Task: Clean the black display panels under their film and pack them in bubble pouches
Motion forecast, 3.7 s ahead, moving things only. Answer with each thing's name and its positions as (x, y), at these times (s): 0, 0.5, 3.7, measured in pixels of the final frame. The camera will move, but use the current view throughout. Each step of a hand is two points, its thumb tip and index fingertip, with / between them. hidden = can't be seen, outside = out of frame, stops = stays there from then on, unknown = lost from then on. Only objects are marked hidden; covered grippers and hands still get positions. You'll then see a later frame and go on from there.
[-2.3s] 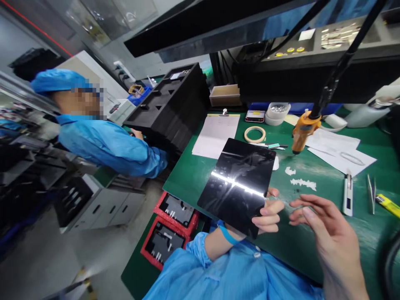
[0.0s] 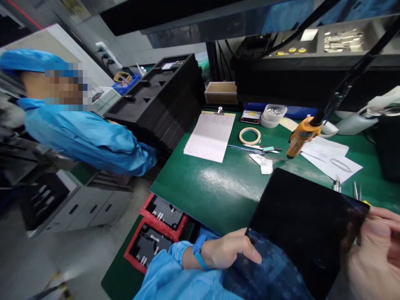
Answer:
black display panel with clear film: (300, 238) (304, 238) (292, 247)
left hand: (262, 261)/(262, 256) (252, 257)/(255, 256) (227, 244)/(216, 239)
right hand: (361, 204)/(381, 225) (373, 220)/(392, 244) unknown

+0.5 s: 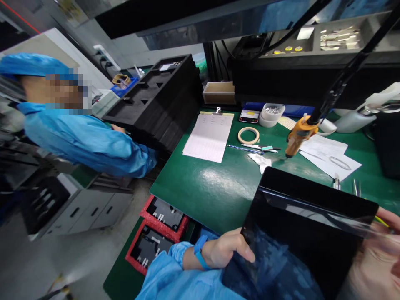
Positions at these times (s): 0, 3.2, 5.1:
black display panel with clear film: (303, 238) (292, 247) (315, 273)
left hand: (251, 257)/(255, 256) (227, 245)/(215, 240) unknown

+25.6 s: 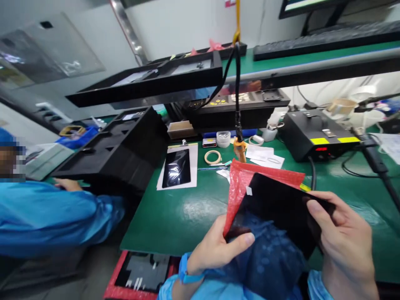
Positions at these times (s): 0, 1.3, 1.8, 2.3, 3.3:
black display panel with white-tabbed film: (275, 229) (257, 220) (253, 216) (258, 213) (263, 216)
red bubble pouch: (249, 185) (239, 190) (235, 189) (240, 192) (243, 199)
left hand: (257, 237)/(255, 222) (249, 226)/(252, 213) (247, 225)/(246, 219) (251, 234)/(256, 214) (255, 240)/(261, 208)
right hand: (302, 197)/(298, 196) (262, 205)/(253, 203) (264, 214)/(253, 200) unknown

